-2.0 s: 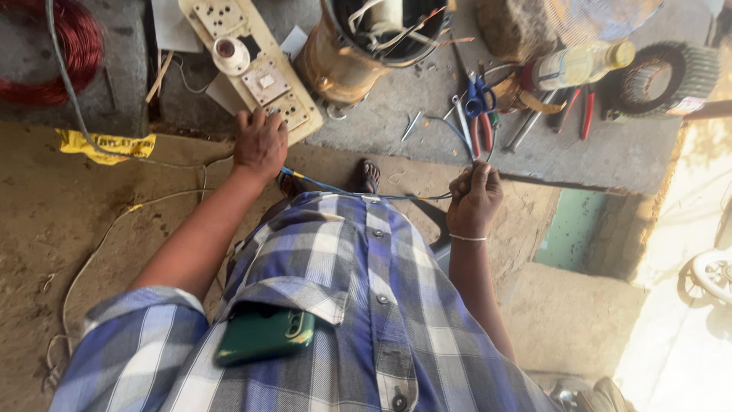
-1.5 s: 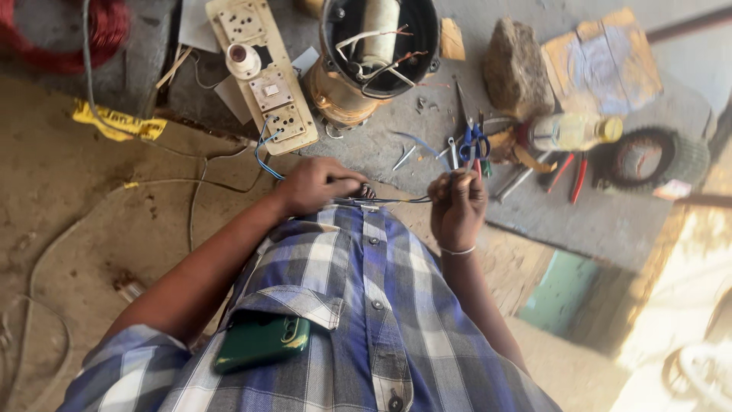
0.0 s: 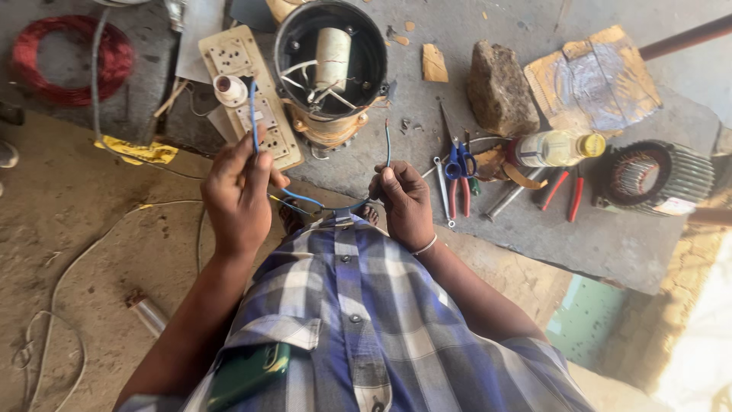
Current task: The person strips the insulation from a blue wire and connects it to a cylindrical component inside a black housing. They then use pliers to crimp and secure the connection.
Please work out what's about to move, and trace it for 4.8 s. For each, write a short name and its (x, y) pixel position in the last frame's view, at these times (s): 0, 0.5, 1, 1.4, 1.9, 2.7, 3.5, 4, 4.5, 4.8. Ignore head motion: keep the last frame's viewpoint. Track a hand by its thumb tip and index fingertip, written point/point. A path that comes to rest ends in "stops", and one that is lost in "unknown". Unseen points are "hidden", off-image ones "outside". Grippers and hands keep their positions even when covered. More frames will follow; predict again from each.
blue two-lead wire: (326, 208) (312, 198) (318, 194) (321, 195) (321, 196) (339, 204) (294, 216) (319, 234) (440, 213) (457, 98)
left hand: (265, 154)/(264, 125) (278, 105)/(276, 85) (274, 98)/(273, 77) (270, 97)/(271, 78) (271, 96)/(270, 78) (281, 177)/(278, 174) (272, 170)/(240, 155) (261, 154)/(253, 165) (384, 164)/(408, 150) (389, 163)/(410, 142)
right hand: (386, 175)/(377, 171) (378, 162)/(368, 162) (374, 162)/(365, 160) (369, 165)/(360, 166) (369, 168)/(360, 166) (386, 192)/(381, 192) (378, 214)/(370, 212) (428, 236)/(423, 234) (544, 219)/(538, 217) (503, 186)/(501, 169)

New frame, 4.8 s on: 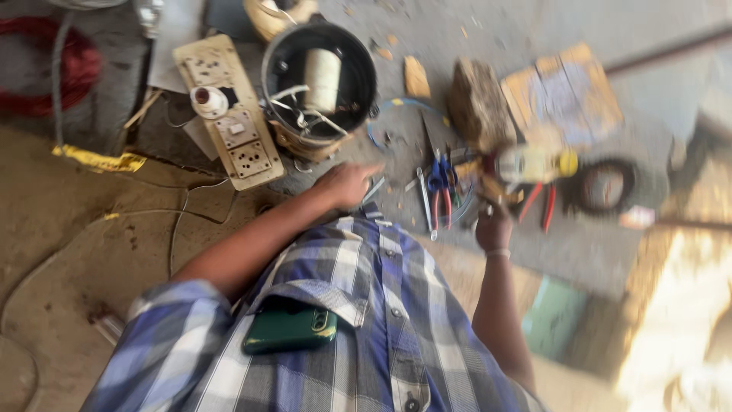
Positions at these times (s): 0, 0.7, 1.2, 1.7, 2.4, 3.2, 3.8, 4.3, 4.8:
blue two-lead wire: (440, 114) (382, 105) (382, 105) (382, 105) (382, 105) (382, 105) (382, 105) hidden hidden
white lead with twisted copper end: (293, 90) (311, 90) (325, 72) (328, 72) (310, 71) (320, 72) (307, 58) (317, 87) (317, 87)
white and black lead pair: (329, 124) (329, 124) (329, 124) (329, 124) (329, 124) (329, 124) (329, 124) (332, 117) (343, 116)
left hand: (375, 179)/(394, 158) (322, 91)/(312, 76) (330, 77)/(323, 67) (320, 73)/(317, 70) (309, 74)/(311, 77) (316, 67)/(315, 63) (301, 67)/(307, 50) (325, 131)/(320, 115) (338, 126)/(337, 119)
right hand: (484, 200)/(482, 183) (362, 72)/(355, 63) (350, 71)/(351, 62) (342, 72)/(346, 74) (311, 57)/(305, 69) (332, 82)/(336, 73) (314, 41)/(312, 42) (370, 126)/(366, 103) (360, 113)/(359, 106)

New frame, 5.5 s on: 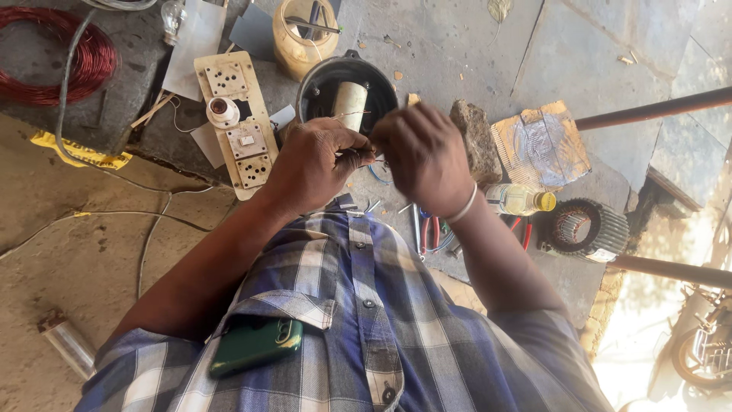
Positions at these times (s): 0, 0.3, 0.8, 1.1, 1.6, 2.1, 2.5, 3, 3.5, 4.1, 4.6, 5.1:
white lead with twisted copper end: (351, 113) (351, 113) (351, 113) (351, 113) (351, 113) (351, 113) (351, 113) (336, 116) (337, 115) (346, 114) (348, 115) (352, 108)
white and black lead pair: (372, 152) (368, 154) (362, 153) (362, 154) (362, 153) (363, 154) (363, 154) (360, 153) (360, 152) stops
left hand: (370, 159)/(365, 145) (360, 142)/(361, 126) (350, 133)/(329, 128) (350, 135)/(328, 130) (350, 135)/(328, 131) (351, 133)/(329, 130) (351, 134)/(331, 129) (327, 102)/(336, 92) (328, 103)/(335, 93) (341, 106)/(343, 94) (345, 120)/(340, 107) (345, 115)/(343, 104)
right hand: (380, 137)/(382, 138) (390, 152)/(394, 148) (387, 159)/(390, 154) (387, 160)/(391, 153) (387, 160)/(391, 155) (388, 164)/(391, 156) (387, 164)/(392, 159) (385, 170)/(389, 160) (385, 167)/(389, 157) (358, 106)/(364, 105) (358, 97)/(362, 91) (349, 125)/(357, 85)

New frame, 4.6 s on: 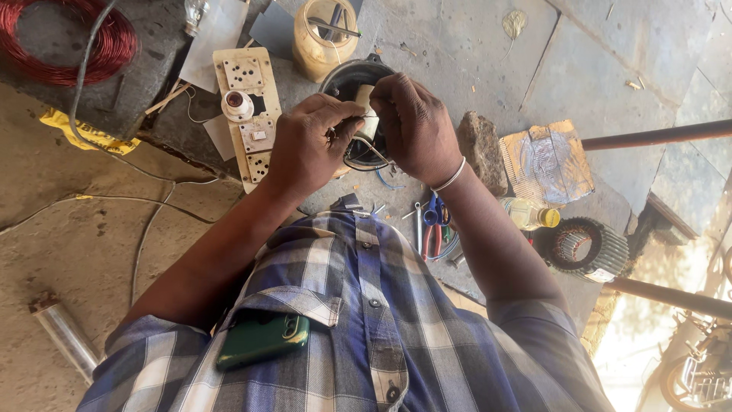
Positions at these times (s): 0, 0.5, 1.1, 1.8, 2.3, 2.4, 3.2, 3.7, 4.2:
left hand: (362, 122)/(359, 109) (362, 117)/(361, 106) (367, 117)/(362, 110) (371, 118)/(368, 109) (361, 115)/(366, 107) (369, 118)/(366, 110) (365, 108)/(360, 105) stops
right hand: (377, 100)/(382, 94) (367, 126)/(378, 88) (380, 115)/(381, 113) (386, 110)/(384, 103) (381, 115)/(380, 102) (382, 117)/(385, 106) (391, 126)/(404, 89) (400, 117)/(410, 87) (398, 115)/(405, 88)

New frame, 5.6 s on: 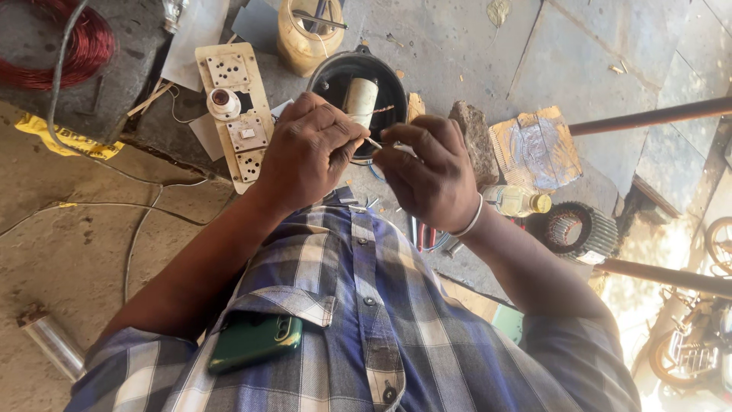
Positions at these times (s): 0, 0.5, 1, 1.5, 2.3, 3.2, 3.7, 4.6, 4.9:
left hand: (359, 143)/(361, 131) (371, 143)/(368, 131) (367, 144)/(366, 134) (366, 149)/(367, 141) (367, 150)/(365, 139) (368, 136)/(364, 129) (367, 134)/(363, 128) (373, 129)/(373, 124) (370, 125)/(367, 122)
right hand: (383, 160)/(384, 155) (378, 133)/(377, 125) (363, 161)/(384, 132) (373, 143)/(374, 132) (379, 156)/(382, 156) (379, 132)/(380, 120) (385, 145)/(388, 128) (397, 124)/(399, 137) (377, 120)/(379, 113)

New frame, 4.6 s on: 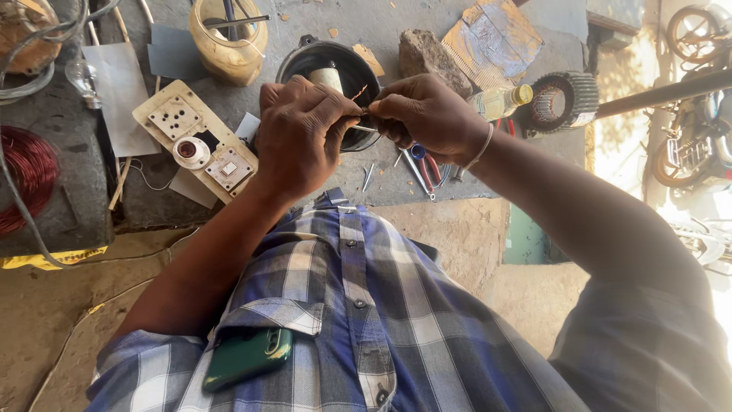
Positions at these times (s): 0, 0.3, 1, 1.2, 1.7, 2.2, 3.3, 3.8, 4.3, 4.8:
red-handled combination pliers: (427, 167) (427, 167) (425, 163) (432, 157) (465, 142) (451, 104) (431, 137) (435, 103) (435, 129) (438, 111)
white and black lead pair: (365, 120) (362, 126) (300, 138) (305, 139) (347, 134) (365, 134) stops
left hand: (360, 116)/(357, 112) (353, 112)/(349, 111) (296, 150)/(287, 147) (300, 140)/(289, 135) (339, 124)/(334, 121) (358, 134)/(354, 130) (364, 125)/(358, 126) (365, 129)/(356, 126) (360, 134)/(354, 130) (361, 134)/(357, 132)
right hand: (375, 98)/(382, 108) (365, 109)/(362, 101) (418, 175)/(435, 158) (418, 164)/(432, 159) (478, 149)/(448, 134) (481, 119)/(469, 85) (456, 129)/(438, 114) (479, 105)/(449, 79) (469, 147)/(442, 119) (467, 110)/(449, 88)

